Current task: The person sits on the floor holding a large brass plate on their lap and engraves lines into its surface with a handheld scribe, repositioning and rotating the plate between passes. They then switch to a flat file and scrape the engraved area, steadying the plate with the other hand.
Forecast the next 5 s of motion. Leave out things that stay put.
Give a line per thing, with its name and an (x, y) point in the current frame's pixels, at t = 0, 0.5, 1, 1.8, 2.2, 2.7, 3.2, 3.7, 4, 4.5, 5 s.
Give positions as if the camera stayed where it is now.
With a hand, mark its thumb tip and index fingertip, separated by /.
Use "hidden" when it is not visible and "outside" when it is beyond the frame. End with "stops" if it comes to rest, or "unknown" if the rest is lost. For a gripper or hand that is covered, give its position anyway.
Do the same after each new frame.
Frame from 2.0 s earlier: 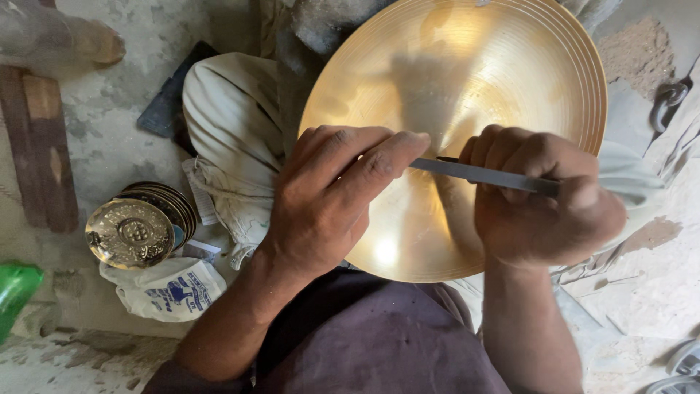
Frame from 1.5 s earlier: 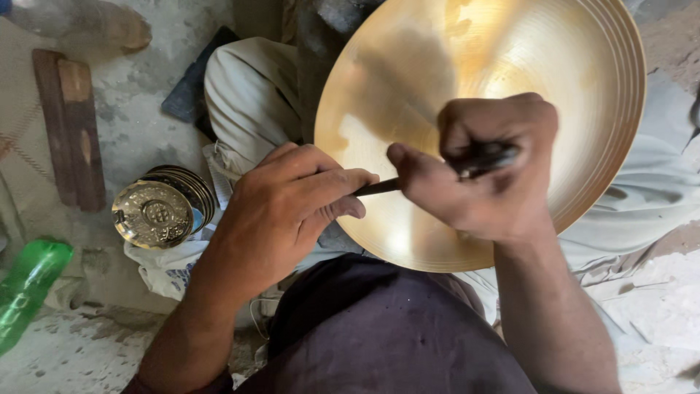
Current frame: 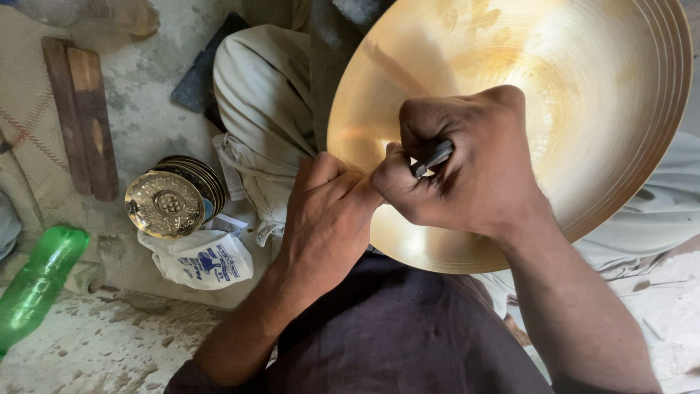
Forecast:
large brass plate: (505, 123) (500, 123) (489, 131) stops
dark metal divider scribe: (422, 166) (477, 168) (513, 180) (454, 186) (488, 202) (453, 179) (453, 178) (492, 207) (461, 227) (550, 128) (534, 132)
left hand: (370, 190)/(389, 174) (327, 165)/(316, 133) (338, 149)/(325, 121) (419, 347)/(453, 332) (387, 189)/(416, 162) (397, 160)/(400, 161) (395, 161)/(397, 157) (435, 210)/(428, 192) (429, 240)/(394, 233) (530, 204)/(511, 148) (497, 191)/(489, 132)
right hand: (401, 156)/(443, 167) (502, 164)/(509, 151) (521, 210)/(552, 205) (435, 216)/(470, 204) (476, 235)/(481, 202) (474, 203)/(485, 163) (452, 205)/(496, 176) (597, 187)/(528, 182) (484, 251)/(497, 192) (514, 107)/(513, 144) (513, 114)/(512, 149)

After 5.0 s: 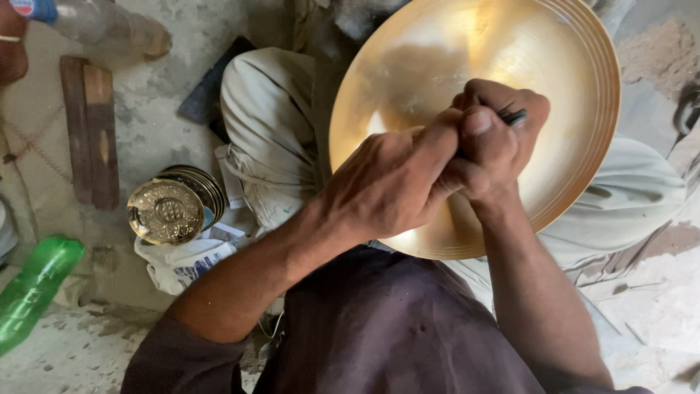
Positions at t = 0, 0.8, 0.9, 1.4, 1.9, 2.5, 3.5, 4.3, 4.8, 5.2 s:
large brass plate: (474, 125) (474, 125) (474, 125) (474, 125) (474, 125) (474, 125) (474, 125) (474, 125) (474, 125) (461, 134)
dark metal divider scribe: (501, 121) (529, 110) (535, 110) (523, 113) (549, 126) (541, 126) (528, 143) (417, 139) (423, 154) (458, 162)
left hand: (474, 170)/(466, 125) (480, 166)/(461, 128) (502, 163)/(476, 128) (481, 145)/(501, 119) (525, 157)/(528, 127) (522, 153)/(508, 141) (505, 172)/(520, 140) (377, 163)/(376, 164) (365, 169)/(368, 133) (330, 184)/(321, 154)
right hand: (483, 104)/(486, 142) (495, 104)/(509, 130) (506, 95)/(520, 128) (553, 122)/(542, 127) (583, 131)/(558, 116) (542, 134)/(576, 97) (550, 131)/(518, 150) (383, 138)/(435, 150) (413, 133)/(445, 145) (471, 191)/(480, 173)

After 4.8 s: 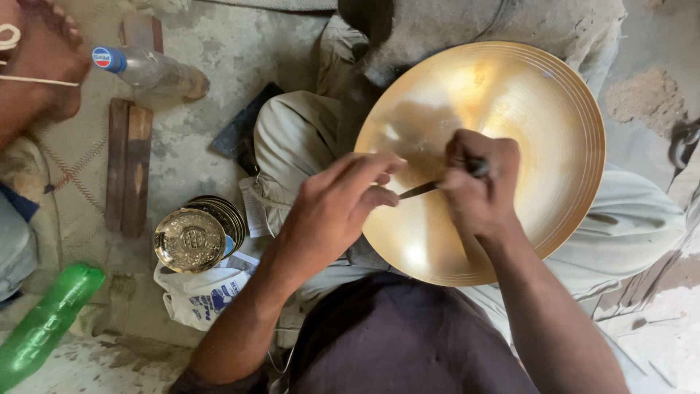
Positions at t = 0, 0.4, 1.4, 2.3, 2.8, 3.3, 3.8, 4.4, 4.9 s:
large brass plate: (479, 164) (477, 165) (467, 167) (469, 164) (466, 160) (468, 157) (469, 158) (464, 163) (469, 172)
dark metal divider scribe: (443, 182) (476, 189) (488, 235) (515, 195) (489, 186) (455, 198) (450, 196) (449, 180) (484, 192)
left hand: (392, 194)/(396, 163) (357, 209)/(349, 182) (464, 230)/(472, 215) (463, 184)/(439, 136) (440, 175)/(421, 147) (371, 206)/(353, 182) (370, 180)/(358, 155) (381, 154)/(362, 123) (427, 187)/(436, 170)
right hand: (436, 163)/(462, 174) (489, 214)/(497, 198) (499, 255)/(502, 227) (528, 213)/(541, 185) (499, 212)/(510, 190) (478, 218)/(466, 187) (467, 210)/(460, 179) (465, 197)/(469, 185) (464, 208)/(489, 169)

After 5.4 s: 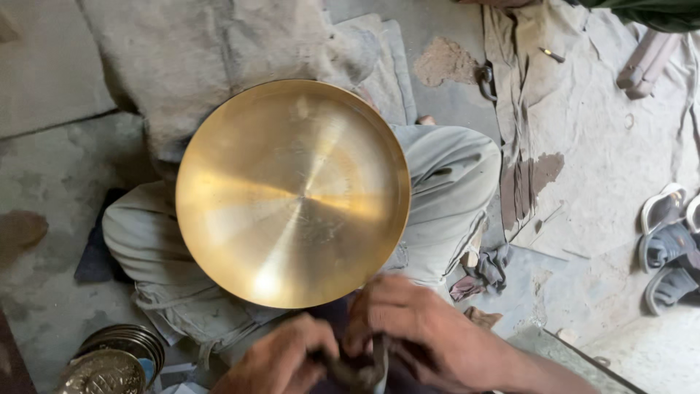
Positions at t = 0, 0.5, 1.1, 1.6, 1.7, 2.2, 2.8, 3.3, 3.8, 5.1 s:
large brass plate: (293, 194) (293, 194) (293, 194) (293, 194) (309, 202) (305, 200) (304, 201) (318, 188) (309, 186) (309, 180)
dark metal divider scribe: (366, 370) (400, 348) (427, 330) (438, 200) (462, 146) (442, 144) (419, 142) (399, 211) (409, 222) (345, 191)
left hand: (327, 361)/(331, 345) (342, 387)/(338, 381) (359, 393)/(339, 393) (329, 260)/(325, 249) (253, 266)/(257, 255) (211, 308)/(145, 308) (264, 257)/(217, 229) (323, 204)/(272, 168) (343, 225)/(341, 214) (319, 209)/(270, 168)
right hand: (371, 352)/(371, 346) (439, 363)/(422, 333) (445, 316)/(442, 264) (438, 222)/(421, 226) (491, 136)/(451, 153) outside (405, 151)/(396, 160) (379, 226)/(419, 228) (390, 239)/(416, 228) (396, 196)/(378, 192)

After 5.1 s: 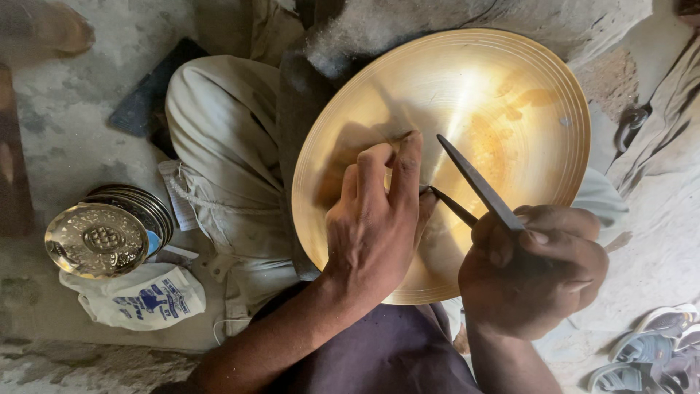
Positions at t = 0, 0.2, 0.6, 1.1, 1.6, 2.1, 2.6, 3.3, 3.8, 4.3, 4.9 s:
large brass plate: (442, 166) (441, 165) (442, 165) (454, 167) (454, 167) (455, 165) (442, 169) (447, 169) (438, 171) (429, 180) (433, 175)
dark metal divider scribe: (494, 214) (494, 215) (487, 215) (484, 231) (500, 211) (440, 201) (442, 185) (453, 175) (451, 193) (498, 190) (435, 172)
left hand: (426, 200)/(410, 131) (425, 199)/(410, 132) (424, 199)/(408, 135) (368, 199)/(383, 172) (375, 200)/(397, 181) (355, 205)/(360, 188) (305, 186)/(288, 152) (342, 127)/(335, 80) (328, 216)/(301, 171) (327, 209)/(296, 157) (336, 212)/(312, 169)
right hand: (578, 271)/(537, 240) (577, 275)/(536, 243) (574, 278)/(526, 243) (465, 182)/(499, 197) (471, 162)/(525, 179) (396, 165)/(442, 183) (425, 145)/(473, 169) (458, 137)/(500, 172) (532, 221)/(537, 201) (498, 202)/(528, 202) (439, 193)/(423, 155)

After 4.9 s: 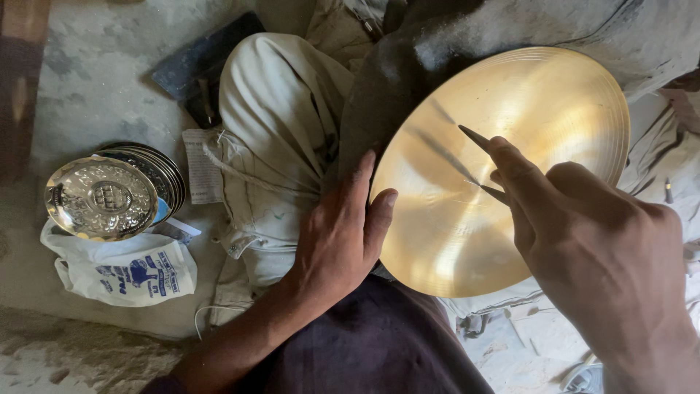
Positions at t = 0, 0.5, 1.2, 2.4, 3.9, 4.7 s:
large brass plate: (499, 172) (499, 171) (510, 185) (510, 199) (506, 201) (524, 213)
dark metal divider scribe: (501, 170) (489, 162) (508, 197) (512, 158) (532, 195) (522, 202)
left hand: (391, 197)/(369, 154) (386, 196)/(371, 161) (361, 163)/(349, 118) (377, 169)/(377, 125) (383, 169)/(380, 126) (415, 179)/(440, 145)
right hand: (501, 189)/(493, 152) (491, 190)/(497, 151) (507, 220)/(523, 180) (507, 166)/(520, 132) (526, 199)/(552, 194) (518, 212)/(549, 202)

